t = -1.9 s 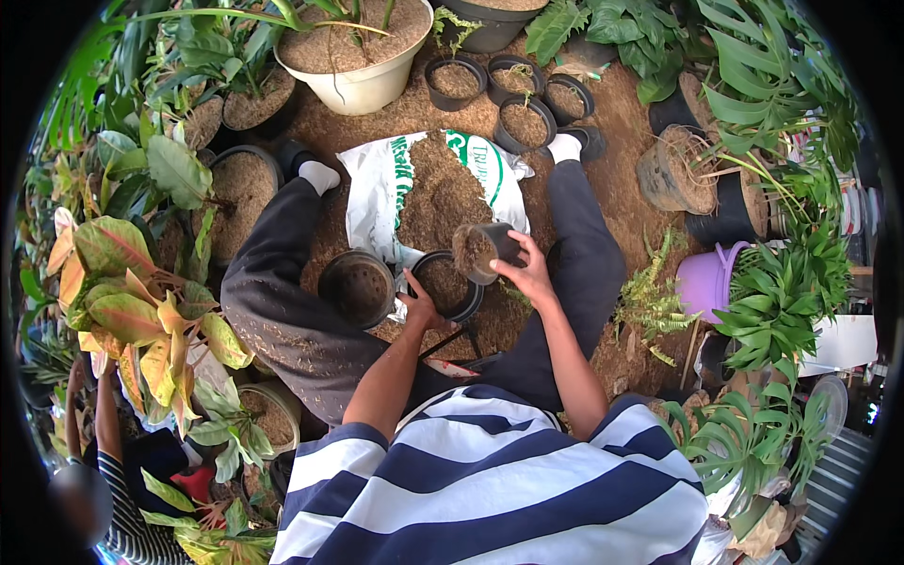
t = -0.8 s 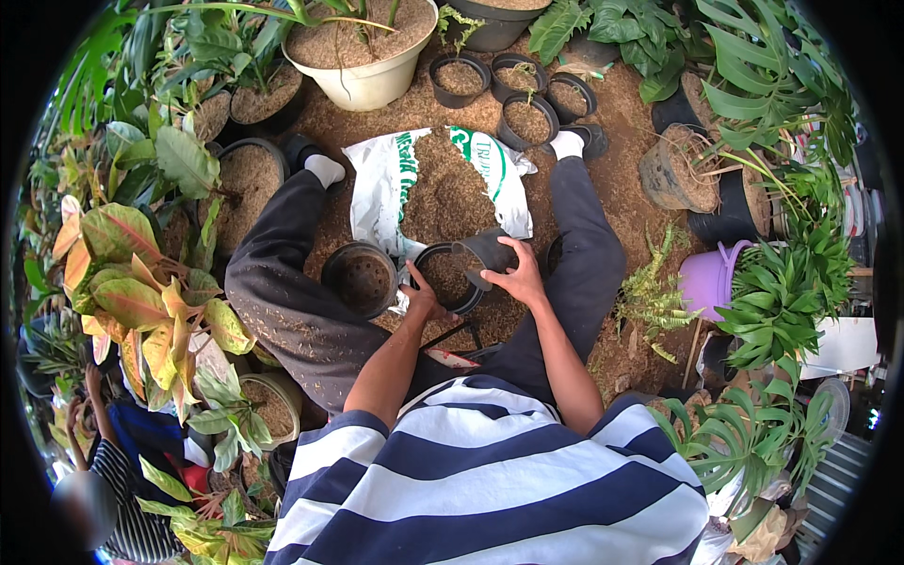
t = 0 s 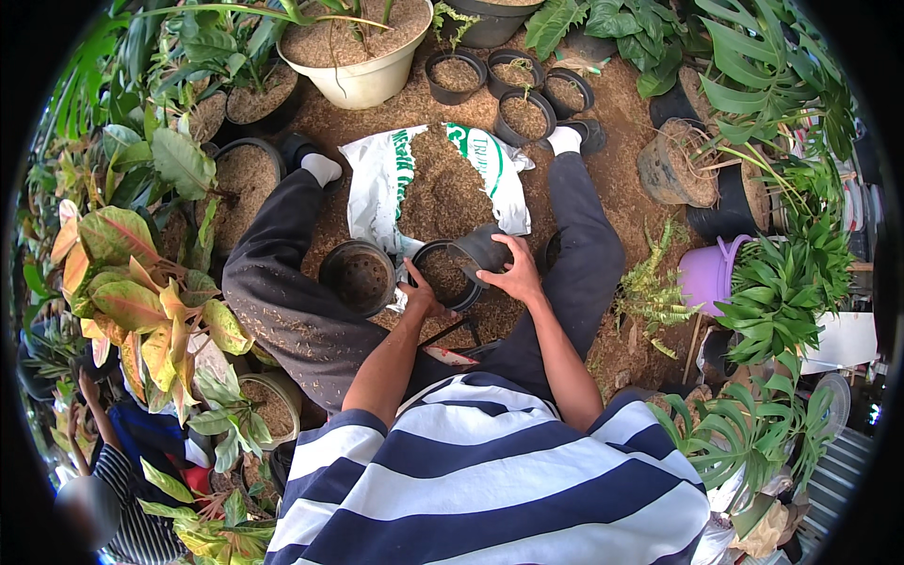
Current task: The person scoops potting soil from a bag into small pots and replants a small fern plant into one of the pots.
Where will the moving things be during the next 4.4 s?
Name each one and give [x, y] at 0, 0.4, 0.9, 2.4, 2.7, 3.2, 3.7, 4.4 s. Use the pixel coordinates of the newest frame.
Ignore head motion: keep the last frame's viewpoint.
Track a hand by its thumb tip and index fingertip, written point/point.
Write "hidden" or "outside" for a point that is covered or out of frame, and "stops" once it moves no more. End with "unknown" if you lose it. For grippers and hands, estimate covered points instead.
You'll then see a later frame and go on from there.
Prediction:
small dark plastic scoop pot: [480, 253] [478, 252] [505, 225] [477, 216] [483, 212] [496, 208] [473, 238] [478, 244]
left hand: [454, 311]/[405, 260] [456, 310]/[404, 262] [453, 313]/[413, 262] [454, 311]/[402, 261] [456, 313]/[402, 263] [455, 311]/[405, 260] [423, 289]/[389, 249] [412, 285]/[411, 255]
right hand: [483, 272]/[494, 237] [484, 266]/[499, 234] [510, 230]/[533, 220] [464, 223]/[493, 214] [478, 219]/[502, 215] [506, 216]/[522, 204] [475, 253]/[494, 219] [479, 259]/[496, 223]

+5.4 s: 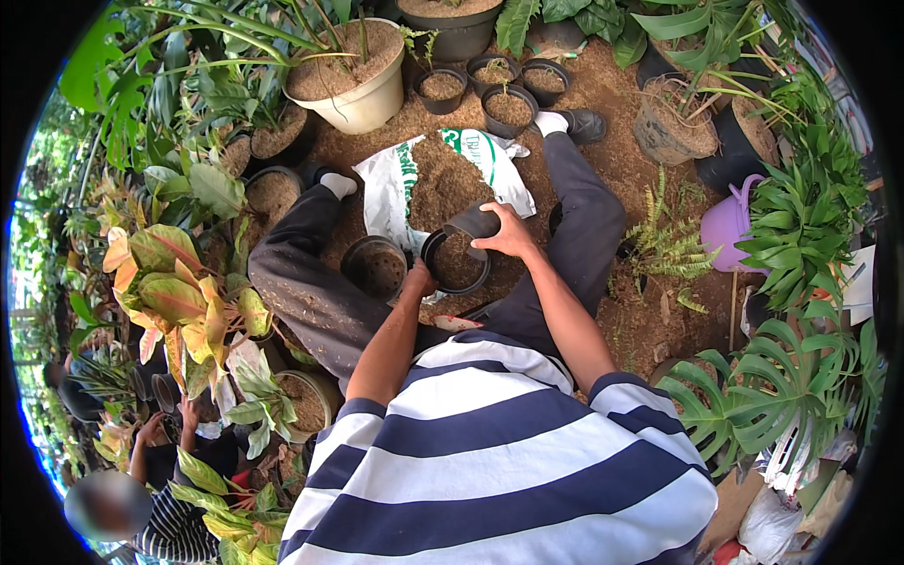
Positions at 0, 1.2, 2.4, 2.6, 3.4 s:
small dark plastic scoop pot: [472, 227] [507, 191] [470, 195] [475, 201] [479, 216]
left hand: [441, 284]/[417, 259] [458, 294]/[421, 259] [462, 304]/[420, 259] stops
right hand: [474, 244]/[484, 208] [511, 193]/[535, 179] [471, 214]/[478, 181] [473, 216]/[489, 189] [485, 222]/[503, 197]

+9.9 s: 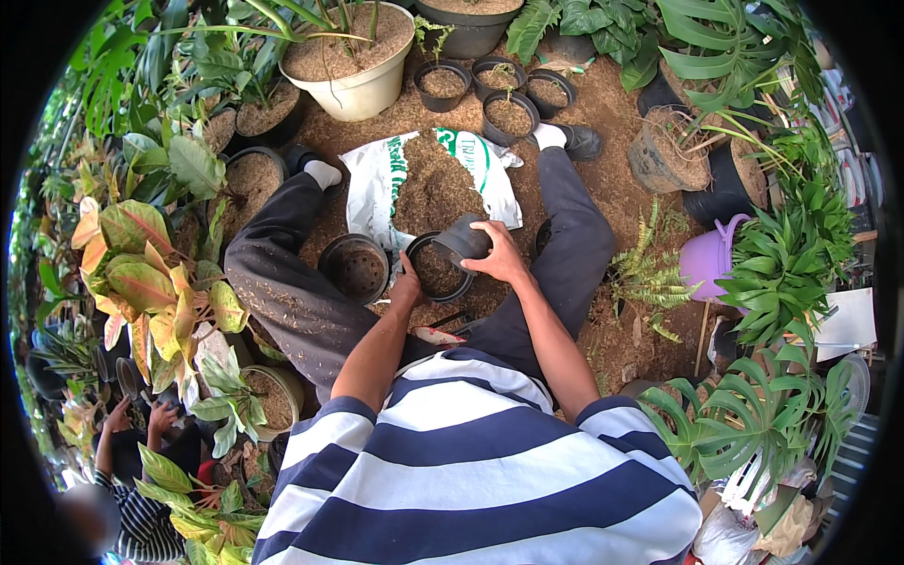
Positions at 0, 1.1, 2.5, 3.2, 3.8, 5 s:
small dark plastic scoop pot: [462, 240] [462, 240] [486, 197] [493, 214] [476, 218] [465, 198]
right hand: [466, 262]/[473, 225] [466, 261]/[475, 225] [484, 219]/[493, 185] [481, 232]/[500, 205] [467, 235]/[487, 208] [465, 205]/[488, 195]

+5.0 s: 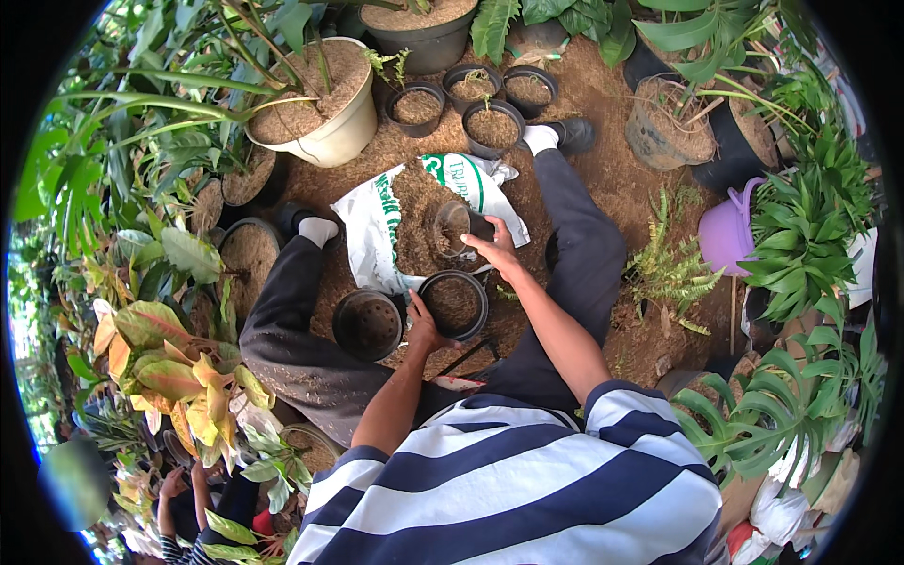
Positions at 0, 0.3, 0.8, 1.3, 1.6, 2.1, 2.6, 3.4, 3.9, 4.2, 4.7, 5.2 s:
small dark plastic scoop pot: [462, 230] [465, 257] [464, 278] [473, 249] [480, 226] [442, 220] [459, 236] [480, 235] [475, 247] [470, 261] [461, 268] [461, 271]
left hand: [458, 346]/[406, 292] [458, 345]/[407, 291] [459, 340]/[408, 294] [460, 342]/[408, 297] [464, 343]/[411, 299] [468, 347]/[411, 302] [469, 346]/[411, 302] [470, 344]/[409, 299] [467, 335]/[407, 294] [450, 324]/[404, 290] [442, 327]/[403, 293] [441, 325]/[404, 292]
right hand: [463, 239]/[486, 219] [473, 273]/[487, 235] [472, 302]/[475, 260] [478, 261]/[497, 232] [478, 240]/[495, 205] [451, 245]/[447, 206] [462, 256]/[468, 221] [485, 241]/[504, 225] [479, 255]/[497, 233] [471, 274]/[484, 238] [466, 288]/[472, 249] [466, 290]/[471, 249]

